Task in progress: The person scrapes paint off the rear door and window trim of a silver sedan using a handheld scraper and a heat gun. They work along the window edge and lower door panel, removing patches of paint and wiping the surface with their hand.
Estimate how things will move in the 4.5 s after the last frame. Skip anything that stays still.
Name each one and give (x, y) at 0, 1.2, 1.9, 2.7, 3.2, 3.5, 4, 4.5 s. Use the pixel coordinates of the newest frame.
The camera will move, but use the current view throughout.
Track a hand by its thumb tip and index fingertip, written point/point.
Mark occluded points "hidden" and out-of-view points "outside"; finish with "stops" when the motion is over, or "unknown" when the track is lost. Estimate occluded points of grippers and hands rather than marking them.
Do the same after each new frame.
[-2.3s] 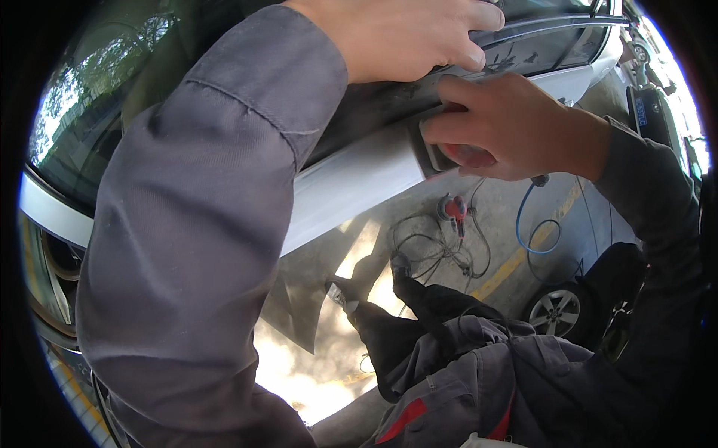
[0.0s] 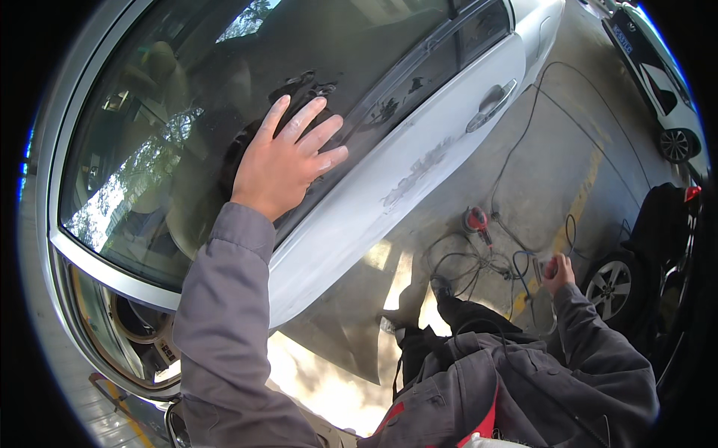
red and grey pneumatic sander: (545, 270) (422, 153) (335, 218) (477, 92) (524, 47) (527, 43) (499, 67) (412, 135)
black window trim strip: (365, 110) (372, 100) (362, 99) (387, 66) (406, 55) (403, 60) (376, 82) (349, 99)
left hand: (314, 158)/(335, 153) (316, 168)/(329, 157) (323, 163)/(335, 150) (300, 179)/(316, 162) (293, 181)/(310, 165) (289, 184)/(308, 169) (297, 175)/(313, 160) (316, 160)/(321, 147)
right hand: (548, 274)/(555, 261) (432, 166)/(423, 139) (342, 227)/(335, 216) (477, 103)/(475, 80) (520, 58)/(521, 34) (529, 50)/(526, 27) (498, 78)/(496, 49) (399, 143)/(412, 120)

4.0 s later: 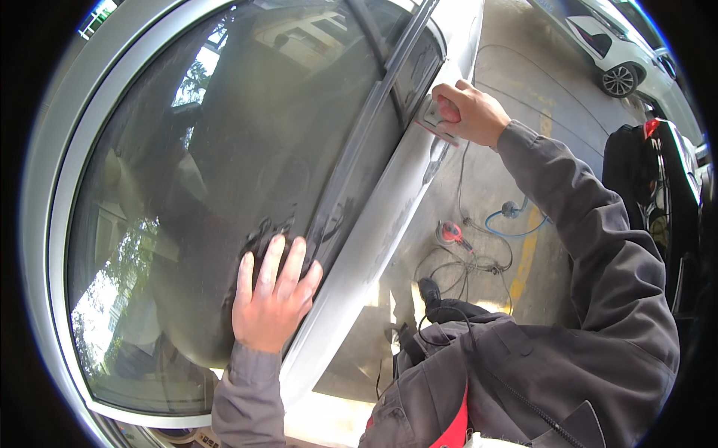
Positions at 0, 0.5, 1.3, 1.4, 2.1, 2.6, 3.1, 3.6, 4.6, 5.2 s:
red and grey pneumatic sander: (442, 115) (383, 215) (351, 272) (374, 240) (364, 257) (350, 278) (359, 262) (355, 271) (351, 279) (371, 243)
black window trim strip: (340, 179) (323, 208) (329, 199) stops
left hand: (301, 281)/(311, 268) (311, 264)/(313, 253) (313, 265)/(321, 250) (315, 266)/(322, 252) (316, 261)/(322, 246) (318, 259)/(325, 241) (321, 257)/(328, 239) (320, 256)/(327, 238) (321, 256)/(327, 236) (317, 259)/(323, 241)
right hand: (444, 126)/(435, 98) (375, 226)/(380, 202) (358, 276)/(352, 268) (375, 246)/(369, 230) (366, 264)/(359, 254) (352, 284)/(348, 274) (366, 267)/(362, 257) (355, 278)/(355, 266) (354, 286)/(351, 277) (368, 251)/(371, 234)

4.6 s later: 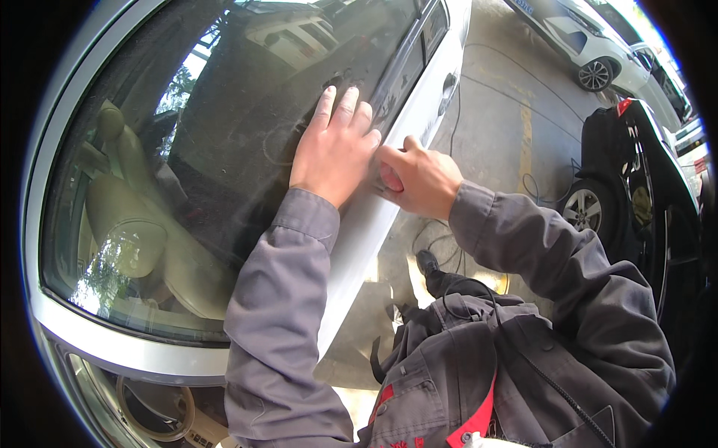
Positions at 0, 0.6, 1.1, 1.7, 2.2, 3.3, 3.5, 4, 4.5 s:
red and grey pneumatic sander: (388, 178) (405, 144) (382, 194) (401, 149) (389, 177) (362, 217) (387, 169) (449, 73) (556, 242)
black window trim strip: (379, 95) (378, 95) (374, 99) (377, 95) (380, 94) (367, 108) (362, 113) (343, 117) (359, 137)
left hand: (360, 151)/(369, 130) (356, 153)/(365, 132) (357, 153)/(366, 136) (358, 151)/(367, 132) (359, 147)/(370, 129) (357, 148)/(363, 135) (357, 156)/(363, 140) (338, 177)/(348, 158) (372, 192)/(381, 172)
right hand: (390, 186)/(389, 174) (403, 153)/(405, 136) (387, 202)/(383, 188) (404, 156)/(403, 143) (393, 184)/(388, 172) (363, 223)/(366, 212) (393, 177)/(391, 164) (447, 81)/(453, 67) (560, 234)/(561, 237)

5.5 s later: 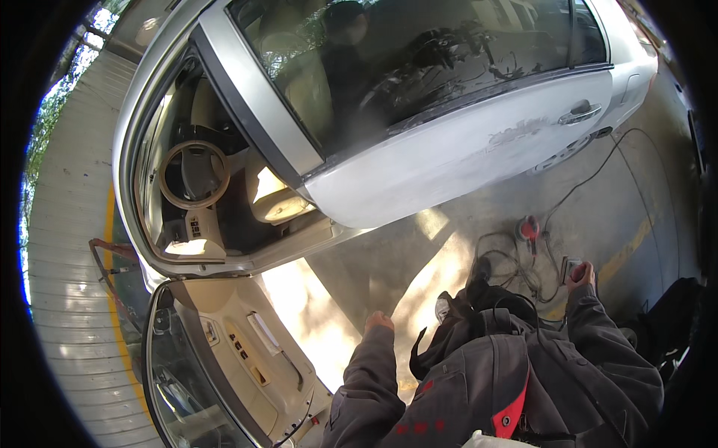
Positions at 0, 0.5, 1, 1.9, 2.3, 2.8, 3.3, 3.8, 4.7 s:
red and grey pneumatic sander: (576, 272) (578, 298) (574, 303) (570, 290) (567, 303) (572, 290) (572, 290) (568, 267) (557, 284)
black window trim strip: (466, 101) (466, 101) (534, 72) (506, 77) (470, 90) (478, 96) (484, 96) (503, 85) (539, 73)
left hand: (387, 316)/(384, 314) (434, 270)/(432, 262) (569, 77)/(573, 70) (556, 60)/(561, 56) (502, 90)/(503, 79) (502, 94)/(502, 86) (505, 94)/(501, 87) (526, 81)/(520, 71) (565, 68)/(567, 58)
right hand: (569, 277)/(583, 262) (572, 303)/(586, 290) (568, 307)/(584, 300) (565, 292)/(579, 289) (563, 306)/(577, 301) (568, 292)/(582, 287) (569, 292)/(582, 288) (564, 272)/(577, 264) (553, 285)/(567, 282)

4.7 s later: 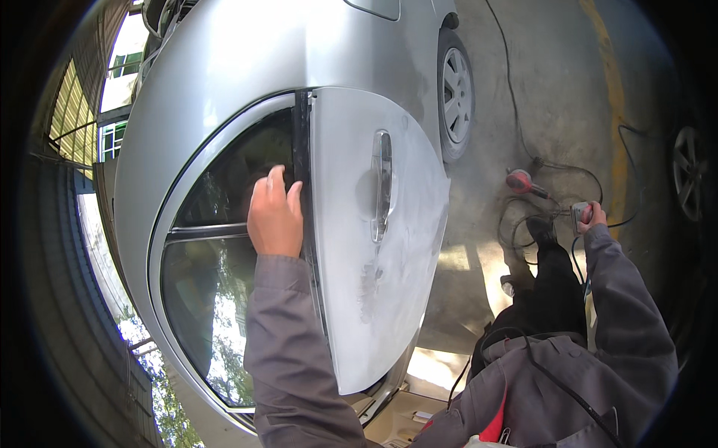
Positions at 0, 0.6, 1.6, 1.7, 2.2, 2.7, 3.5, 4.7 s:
red and grey pneumatic sander: (582, 215) (579, 222) (586, 215) (588, 220) (581, 217) (580, 200) (594, 197) (562, 278)
black window trim strip: (306, 213) (307, 197) (312, 200) (312, 195) (314, 193) (311, 209) (320, 237) (322, 285)
left hand: (298, 184)/(282, 176) (298, 167)/(280, 159) (300, 175)/(276, 173) (297, 173)/(275, 174) (301, 178)/(282, 178) (263, 164)/(268, 138) (303, 271)/(301, 253) (507, 430)/(509, 430)
right hand: (580, 222)/(591, 200) (577, 228)/(588, 210) (584, 218)/(594, 202) (587, 221)/(597, 204) (577, 225)/(589, 209) (579, 207)/(588, 188) (592, 204)/(598, 182) (569, 279)/(559, 275)

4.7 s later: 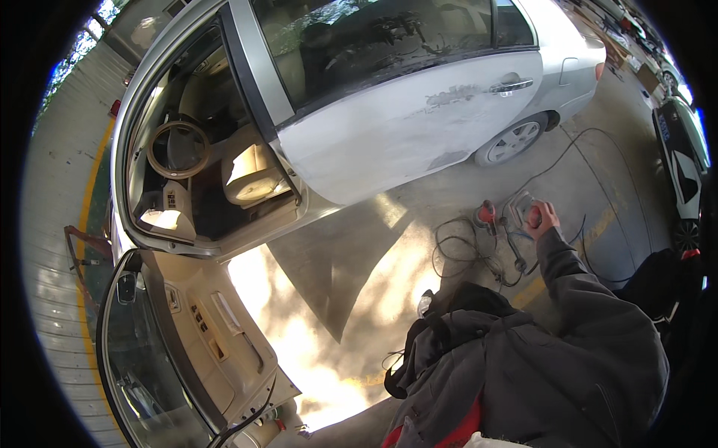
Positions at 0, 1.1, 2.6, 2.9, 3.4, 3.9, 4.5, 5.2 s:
red and grey pneumatic sander: (530, 213) (594, 293) (611, 267) (614, 245) (623, 184) (630, 79) (587, 20) (587, 20)
silver car front door: (191, 347) (234, 294) (199, 172) stops
black air blow gun: hidden hidden hidden hidden (559, 6) (559, 6) (559, 6) outside
blue air hose with coupler: (525, 267) (525, 267) (533, 253) (546, 229) (581, 204) (551, 194) (566, 182) (583, 169)
left hand: (304, 388)/(304, 391) (148, 286)/(135, 270) (555, 269)/(564, 263) (587, 262)/(600, 244) (622, 188)/(619, 178) (570, 168)/(562, 164) (562, 138)/(553, 135) (592, 142)/(585, 140)
right hand: (530, 222)/(534, 204) (586, 302)/(601, 293) (611, 278)/(604, 271) (618, 254)/(604, 258) (627, 187)/(620, 194) (632, 86)/(633, 80) (577, 25)/(578, 24) (551, 2)/outside

